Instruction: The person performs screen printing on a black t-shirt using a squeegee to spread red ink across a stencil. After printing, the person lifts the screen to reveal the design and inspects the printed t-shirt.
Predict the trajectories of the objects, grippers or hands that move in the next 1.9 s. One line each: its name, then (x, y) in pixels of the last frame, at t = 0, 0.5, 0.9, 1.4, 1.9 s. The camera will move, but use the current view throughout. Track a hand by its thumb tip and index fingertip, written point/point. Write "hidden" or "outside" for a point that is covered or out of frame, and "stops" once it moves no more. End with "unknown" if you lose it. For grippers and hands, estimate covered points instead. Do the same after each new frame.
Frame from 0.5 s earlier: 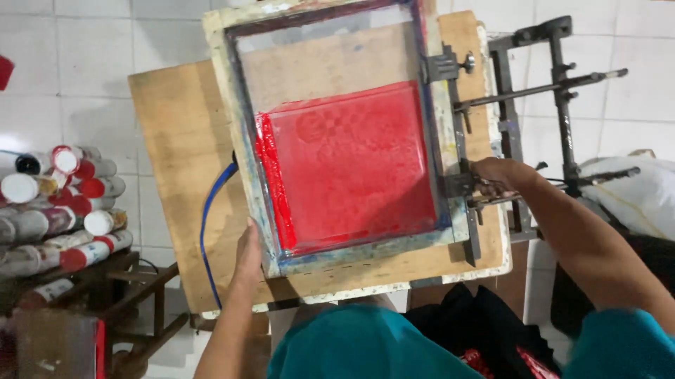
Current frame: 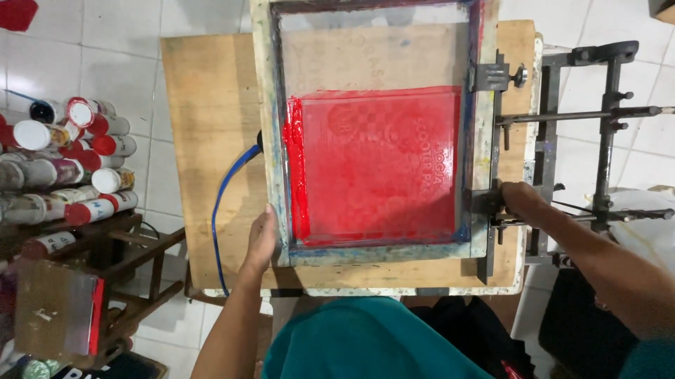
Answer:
black clamp knob: (510, 200) (515, 202) (516, 203) (520, 213) (514, 210)
left hand: (271, 202)/(277, 208) (270, 208)/(292, 210) (272, 205)/(290, 215) (283, 199)/(289, 201) (284, 202)/(292, 203)
right hand: (499, 207)/(508, 214) (499, 192)/(504, 213) (508, 203)/(504, 211) (504, 201)/(506, 205) (499, 213)/(510, 211)

